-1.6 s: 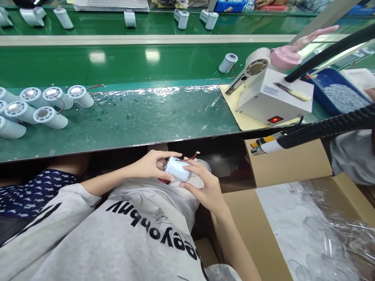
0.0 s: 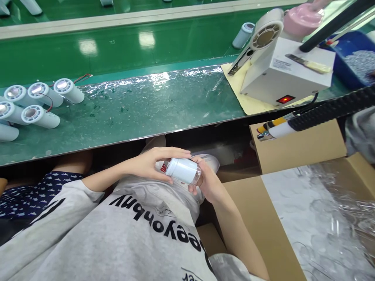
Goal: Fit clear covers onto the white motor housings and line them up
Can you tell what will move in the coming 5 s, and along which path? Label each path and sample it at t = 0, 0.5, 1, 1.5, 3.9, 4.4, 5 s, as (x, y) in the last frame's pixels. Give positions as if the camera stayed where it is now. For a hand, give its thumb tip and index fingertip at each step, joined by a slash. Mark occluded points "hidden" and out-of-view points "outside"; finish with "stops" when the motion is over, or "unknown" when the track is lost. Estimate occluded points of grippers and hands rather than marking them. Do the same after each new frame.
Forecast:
white motor housing: (182, 169) (182, 166) (185, 168) (184, 169) (192, 40) stops
clear plastic cover: (190, 172) (188, 168) (187, 168) (186, 170) (191, 42) stops
white motor housing: (69, 91) (69, 91) (69, 91) (69, 91) (136, 126) (170, 159) (181, 160)
clear plastic cover: hidden hidden hidden hidden hidden (193, 149) (192, 162)
left hand: (173, 186)/(194, 158) (177, 181)/(191, 155) (176, 185)/(193, 155) (177, 181)/(196, 152) (140, 109)/(146, 120) (180, 156)/(181, 158) (180, 173)/(192, 152)
right hand: (198, 157)/(188, 167) (202, 162)/(180, 165) (193, 183)/(190, 158) (194, 184)/(190, 160) unknown

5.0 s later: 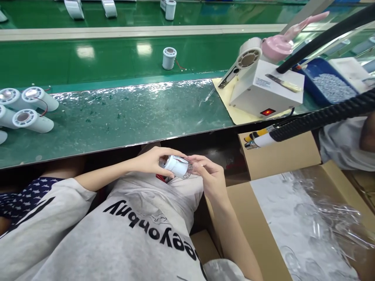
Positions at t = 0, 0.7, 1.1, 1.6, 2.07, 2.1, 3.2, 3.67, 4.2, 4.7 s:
white motor housing: (176, 166) (178, 170) (179, 172) (180, 172) (203, 157) (208, 155) (236, 152) (220, 169) (205, 181) (201, 183)
clear plastic cover: (186, 169) (189, 175) (189, 175) (188, 174) (208, 164) (213, 164) (236, 161) (229, 178) (214, 186) (208, 187)
left hand: (175, 180)/(186, 159) (173, 187)/(191, 159) (173, 187)/(191, 161) (173, 187)/(191, 161) (198, 164)/(206, 143) (205, 161)/(211, 143) (239, 155)/(240, 143) (202, 180)/(225, 155) (188, 195)/(219, 170) (187, 197)/(214, 172)
right hand: (190, 163)/(190, 170) (184, 184)/(187, 166) (188, 181)/(189, 166) (194, 171)/(187, 166) (214, 163)/(210, 158) (218, 162)/(214, 158) (243, 159)/(228, 154) (214, 181)/(221, 168) (213, 190)/(210, 175) (218, 177)/(201, 181)

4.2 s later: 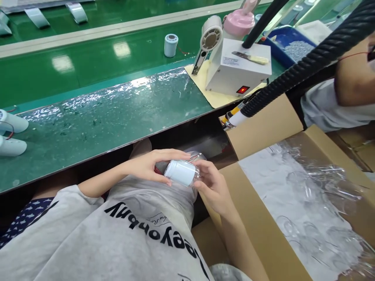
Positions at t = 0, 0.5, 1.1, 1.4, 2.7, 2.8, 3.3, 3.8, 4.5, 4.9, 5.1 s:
white motor housing: (180, 173) (179, 175) (179, 177) (178, 172) (99, 69) (94, 63) (106, 64) stops
clear plastic cover: (190, 176) (187, 178) (185, 178) (181, 173) (100, 71) (96, 66) (107, 67) stops
white motor housing: hidden (35, 117) (35, 117) (35, 117) hidden hidden (47, 121) (123, 143) (157, 164) stops
clear plastic cover: hidden hidden hidden hidden hidden hidden hidden (184, 159) (172, 168) stops
left hand: (171, 189)/(194, 159) (170, 192)/(192, 162) (172, 190)/(190, 167) (174, 186)/(187, 158) unknown
right hand: (192, 179)/(191, 165) (196, 166)/(185, 172) (196, 164)/(175, 184) (180, 189)/(189, 166) unknown

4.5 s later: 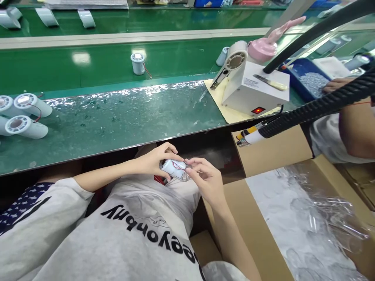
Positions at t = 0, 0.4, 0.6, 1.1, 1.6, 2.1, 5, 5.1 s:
white motor housing: (174, 168) (176, 168) (176, 169) (178, 173) (178, 175) (179, 177) (137, 65) (137, 65)
clear plastic cover: (184, 173) (186, 173) (187, 175) (189, 177) (188, 178) (186, 180) (137, 68) (137, 68)
white motor housing: (27, 127) (27, 127) (27, 127) (27, 127) (27, 127) (27, 127) (48, 134) (100, 145)
left hand: (173, 184)/(183, 162) (175, 179)/(185, 157) (173, 185)/(187, 158) (172, 189)/(189, 161) (171, 190)/(190, 165) (171, 192)/(190, 166) (62, 130)/(52, 131) (99, 131)/(105, 140)
right hand: (185, 167)/(187, 177) (179, 181)/(181, 166) (180, 184)/(183, 167) (183, 186)/(187, 167) (188, 179)/(186, 168) (194, 169)/(182, 176) unknown

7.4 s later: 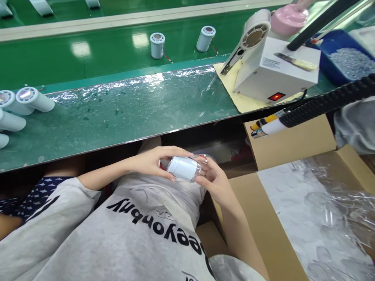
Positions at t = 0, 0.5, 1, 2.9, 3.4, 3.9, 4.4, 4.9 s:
white motor housing: (183, 168) (183, 169) (183, 170) (131, 45) stops
clear plastic cover: (194, 170) (192, 172) (190, 172) (132, 48) stops
white motor housing: hidden hidden hidden hidden (64, 102) (142, 141) (169, 155) (172, 155)
left hand: (176, 184)/(196, 158) (175, 184)/(195, 159) (176, 180)/(194, 162) (115, 51)/(102, 39) (76, 101)/(56, 99) (146, 122)/(150, 138) (175, 156)/(179, 150) (177, 167)/(180, 149)
right hand: (193, 176)/(192, 161) (198, 165)/(188, 164) (198, 157)/(179, 175) unknown

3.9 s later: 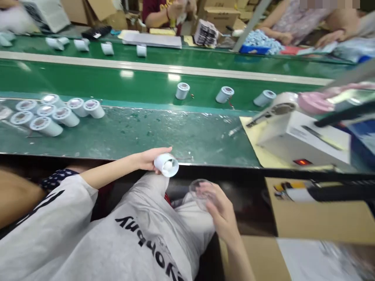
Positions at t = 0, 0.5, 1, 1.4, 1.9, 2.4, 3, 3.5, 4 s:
white motor housing: (166, 164) (187, 185) (189, 186) (194, 194) (197, 195) (199, 200) (199, 203) (201, 205) (201, 201)
clear plastic cover: (202, 194) (205, 194) (199, 199) (205, 200) (208, 204) (210, 207) (208, 209) (207, 209) (204, 203)
left hand: (176, 149)/(174, 163) (194, 188)/(197, 183) (192, 200)/(199, 183) (188, 205)/(206, 187) (192, 210)/(210, 187) (191, 212)/(211, 193) (190, 213)/(212, 197) (191, 215)/(212, 200) (197, 211)/(208, 188)
right hand: (207, 199)/(198, 191) (195, 196)/(199, 189) (197, 196)/(196, 200) (210, 199)/(208, 201) (201, 211)/(206, 195) (207, 211)/(208, 197) (217, 202)/(206, 198) (218, 196)/(196, 201) (199, 215)/(203, 206)

